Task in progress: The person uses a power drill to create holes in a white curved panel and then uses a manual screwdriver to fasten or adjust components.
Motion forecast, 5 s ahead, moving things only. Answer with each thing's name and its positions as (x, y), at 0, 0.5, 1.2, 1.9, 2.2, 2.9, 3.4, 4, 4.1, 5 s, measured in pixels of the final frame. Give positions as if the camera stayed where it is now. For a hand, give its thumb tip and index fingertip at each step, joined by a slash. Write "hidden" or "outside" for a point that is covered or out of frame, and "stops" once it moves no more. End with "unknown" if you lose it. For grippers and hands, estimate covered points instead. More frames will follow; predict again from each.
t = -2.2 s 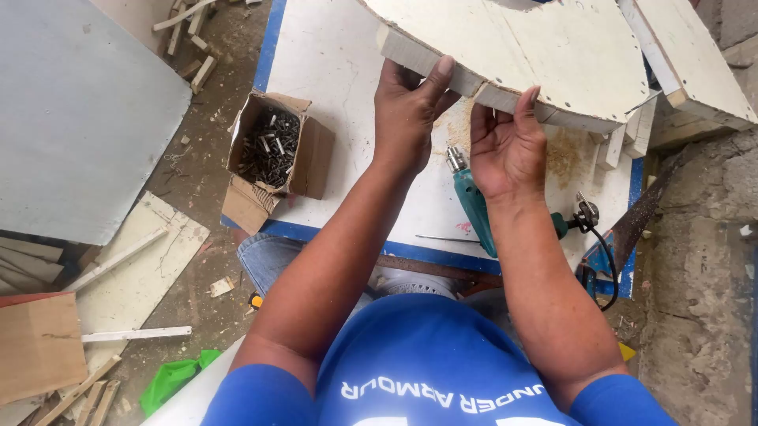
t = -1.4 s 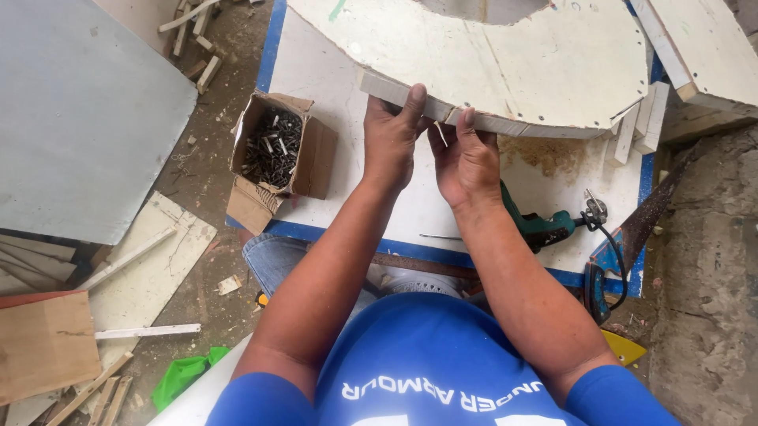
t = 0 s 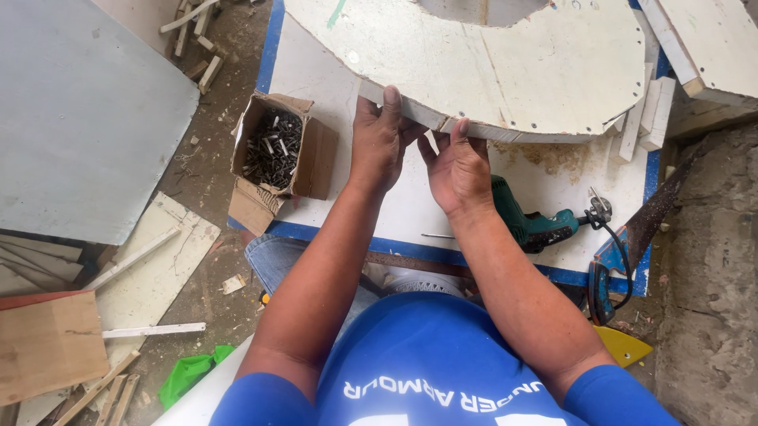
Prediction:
white curved panel: (486, 66) (476, 73) (458, 84) (461, 89) (454, 82) (437, 81) stops
short white wood block: (405, 105) (403, 119) (389, 139) (394, 149) (392, 145) (370, 144) (372, 144) (373, 148) (372, 147) (378, 151)
teal power drill: (513, 217) (513, 217) (513, 217) (494, 209) (490, 197) (492, 102) (450, 88) (401, 74) (402, 78) (409, 88)
left hand: (389, 84)/(391, 74) (389, 91)/(386, 90) (391, 117)/(378, 128) (386, 133)/(372, 137) (388, 121)/(375, 122) (388, 130)/(380, 126) (388, 131)/(382, 130) (391, 137)/(383, 139) stops
right hand: (463, 113)/(464, 110) (448, 127)/(450, 127) (510, 237)/(503, 212) (556, 237)/(521, 204) (571, 230)/(528, 191) (561, 167)/(553, 143) (529, 142)/(527, 121) (490, 129)/(483, 96) (495, 131)/(484, 97) (504, 140)/(493, 107)

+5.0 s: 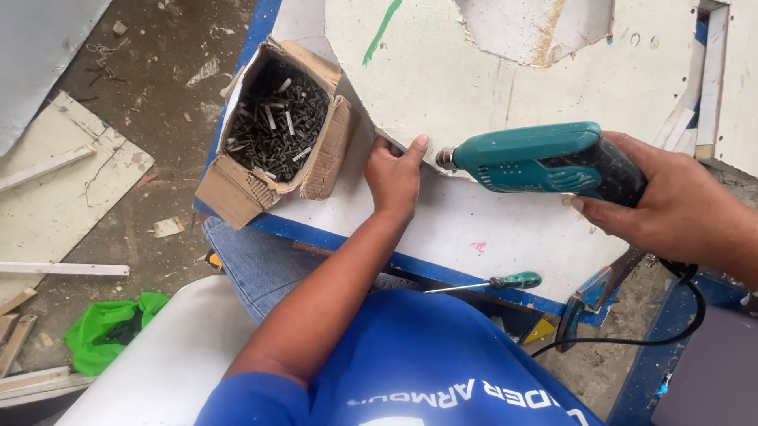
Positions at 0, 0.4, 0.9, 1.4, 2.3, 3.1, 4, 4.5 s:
teal power drill: (545, 163) (544, 165) (538, 170) (598, 182) (549, 130) (522, 113) (494, 96) (491, 97)
right hand: (577, 207)/(570, 155) (576, 207)/(569, 160) (569, 210)/(563, 161) (618, 232)/(612, 205) (570, 183)/(567, 165) (547, 162)/(556, 140) (531, 137)/(531, 99) (525, 137)/(527, 104)

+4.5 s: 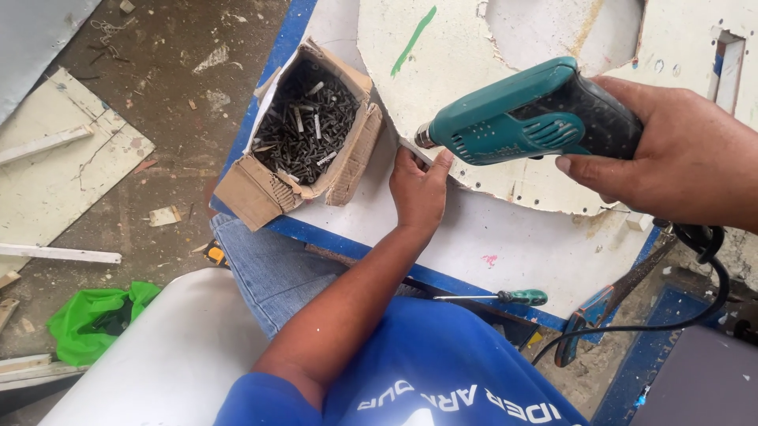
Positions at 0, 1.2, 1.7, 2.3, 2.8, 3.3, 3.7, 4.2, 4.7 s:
teal power drill: (529, 118) (696, 99) (649, 100) (657, 128) stops
left hand: (445, 152)/(431, 147) (440, 139)/(427, 140) (445, 148)/(430, 153) (446, 145)/(423, 142) (430, 149)/(416, 136) (436, 141)/(415, 134) (443, 142)/(420, 135) (444, 143)/(420, 135) (440, 143)/(416, 130)
right hand: (561, 161)/(562, 127) (677, 166)/outside (629, 162)/(672, 106) (468, 123)/(483, 86) (327, 105)/(329, 103) (398, 131)/(404, 116) (475, 158)/(470, 157) (458, 168)/(458, 163) (455, 170)/(469, 164)

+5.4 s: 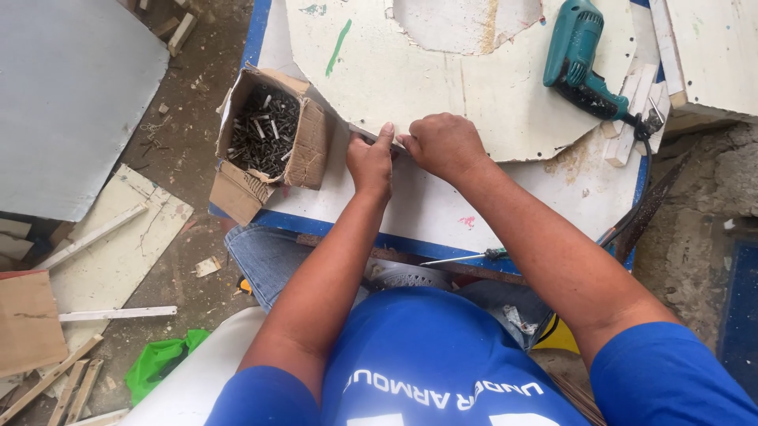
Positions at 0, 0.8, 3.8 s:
right hand: (409, 135)/(420, 143) (424, 141)/(450, 153) unknown

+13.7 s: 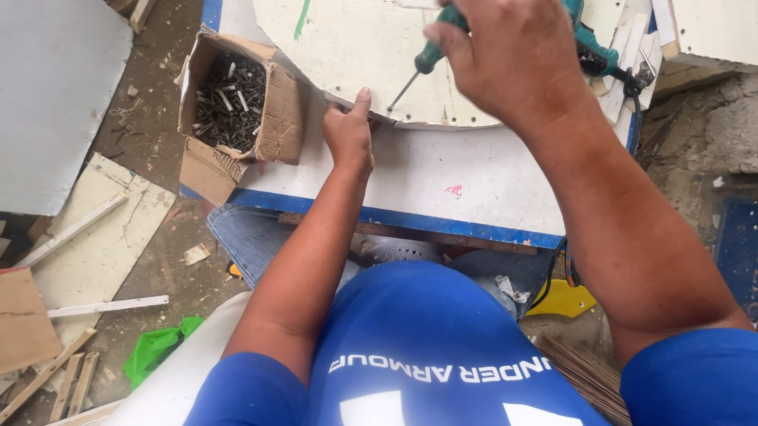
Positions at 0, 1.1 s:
right hand: (432, 26)/(451, 8) (436, 40)/(434, 12)

